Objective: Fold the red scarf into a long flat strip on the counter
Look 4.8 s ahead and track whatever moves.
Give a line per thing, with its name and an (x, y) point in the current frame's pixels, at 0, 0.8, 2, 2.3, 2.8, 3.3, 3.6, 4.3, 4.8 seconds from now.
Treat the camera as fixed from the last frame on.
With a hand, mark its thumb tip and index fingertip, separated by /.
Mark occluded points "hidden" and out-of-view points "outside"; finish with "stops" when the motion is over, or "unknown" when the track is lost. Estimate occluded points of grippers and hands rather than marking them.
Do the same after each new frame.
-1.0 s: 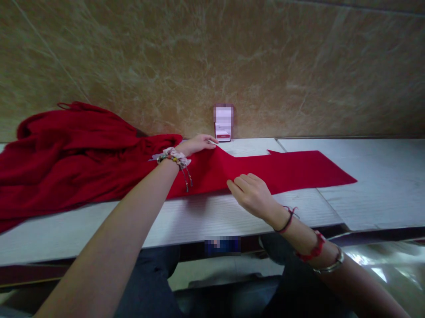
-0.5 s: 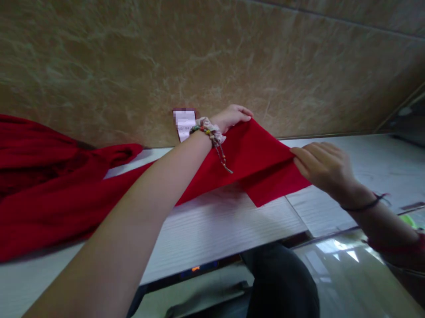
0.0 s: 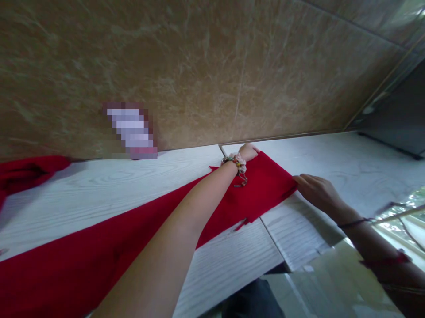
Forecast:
red scarf: (136, 230) (101, 269) outside outside outside (16, 293) (14, 296) (21, 291) outside
left hand: (265, 149)/(262, 148) (214, 197)/(223, 183) (214, 174)/(214, 170) (198, 170)/(198, 170) (207, 169)/(205, 167) (223, 171)/(223, 167) (224, 175)/(220, 171) (220, 172)/(225, 160) (224, 193)/(232, 179)
right hand: (300, 183)/(296, 188) (256, 211)/(245, 206) (225, 212)/(220, 206) (226, 204)/(220, 200) (218, 198)/(214, 184) (233, 201)/(224, 195) (237, 202)/(226, 196) (242, 196)/(231, 190) (244, 196)/(236, 188)

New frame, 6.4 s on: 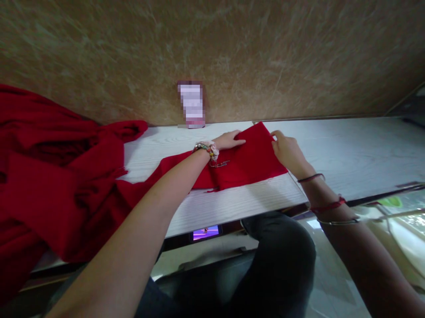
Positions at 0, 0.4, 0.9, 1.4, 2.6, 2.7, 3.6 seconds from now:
red scarf: (126, 193) (128, 194) (124, 196) (122, 197) (106, 178) (101, 177) (102, 198)
left hand: (244, 141)/(243, 136) (239, 149)/(240, 138) (240, 151)/(240, 131) (241, 150)/(246, 136) (221, 156)/(227, 147) (217, 156)/(223, 148) (226, 184)/(232, 171)
right hand: (272, 144)/(267, 137) (266, 155)/(267, 149) (264, 146)/(264, 143) (257, 138)/(259, 139) (247, 149)/(242, 144) (247, 150)/(242, 144) (267, 154)/(258, 152)

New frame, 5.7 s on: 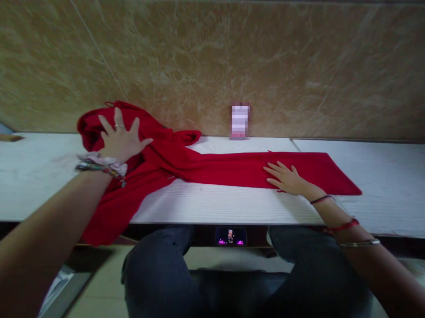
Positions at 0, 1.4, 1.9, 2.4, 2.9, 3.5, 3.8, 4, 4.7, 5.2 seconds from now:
red scarf: (176, 162) (189, 162) (191, 162) (187, 162) (183, 163) (189, 164) stops
left hand: (153, 131)/(134, 119) (255, 177)/(258, 178) (262, 184)/(260, 185) (262, 193)/(266, 190) (271, 187)/(278, 185) (285, 196)/(292, 191) (290, 196)/(292, 183) (284, 189)/(290, 183) (284, 193)/(293, 183) (286, 197)/(286, 177)
right hand: (268, 180)/(261, 170) (312, 183)/(301, 183) (313, 188)/(306, 189) (311, 190)/(302, 189) (310, 187)/(299, 185) (315, 193)/(302, 189) (310, 192)/(297, 188) (308, 187)/(297, 183) (307, 194)/(296, 194) (309, 196)/(292, 190)

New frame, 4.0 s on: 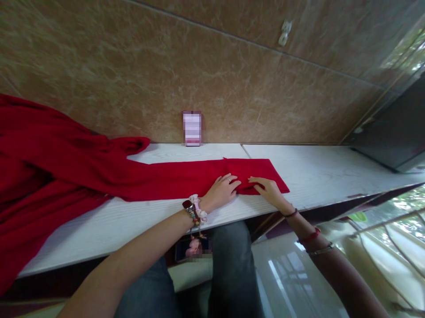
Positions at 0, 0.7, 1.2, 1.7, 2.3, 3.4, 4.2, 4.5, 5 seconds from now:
left hand: (236, 191)/(241, 184) (235, 194)/(242, 184) (238, 197)/(237, 179) (234, 193)/(236, 181) (238, 194)/(240, 182) (236, 194)/(241, 187) (239, 203)/(243, 192) (238, 203)/(243, 194) (239, 204)/(244, 190)
right hand: (254, 186)/(246, 184) (254, 192)/(246, 193) (255, 193)/(243, 190) (256, 190)/(245, 184) (255, 190)/(245, 183) (256, 190)/(248, 189) (256, 194)/(249, 193) (264, 196)/(255, 191) (263, 189)/(256, 180)

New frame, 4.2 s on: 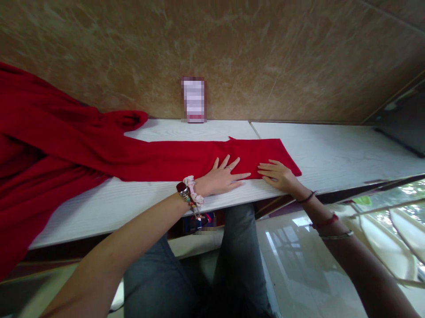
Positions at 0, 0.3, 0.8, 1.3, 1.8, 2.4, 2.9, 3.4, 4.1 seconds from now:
red scarf: (127, 159) (129, 158) (125, 158) (128, 158) (126, 160) (121, 158) stops
left hand: (245, 184)/(250, 174) (244, 184)/(250, 176) (245, 186)/(250, 172) (245, 183)/(246, 164) (241, 160)/(241, 153) (230, 151)/(228, 144) (221, 149)/(216, 141) unknown
right hand: (263, 176)/(256, 175) (272, 179)/(263, 172) (271, 171)/(264, 161) (260, 162)/(255, 152) (261, 146)/(258, 139) (242, 143)/(236, 140) (238, 150)/(233, 141) (245, 143)/(242, 143) (237, 149)/(229, 143)

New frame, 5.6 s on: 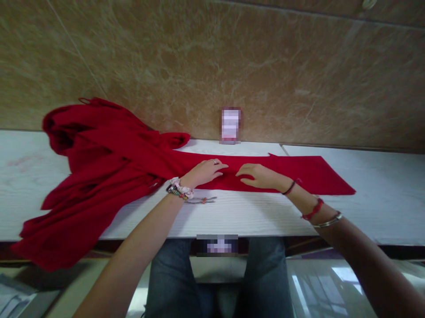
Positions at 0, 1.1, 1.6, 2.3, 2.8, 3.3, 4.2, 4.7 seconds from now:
left hand: (223, 172)/(228, 167) (228, 179)/(228, 177) (227, 184)/(233, 183) (228, 186)/(234, 187) (229, 186)/(235, 187) (228, 185)/(235, 189) (228, 176)/(233, 170) (218, 171)/(220, 165)
right hand: (242, 179)/(235, 177) (247, 179)/(245, 179) (247, 182)/(245, 184) (235, 159)/(234, 160) (233, 159)/(233, 159) (236, 154)/(235, 154) (237, 165)/(237, 155) (242, 165)/(246, 157)

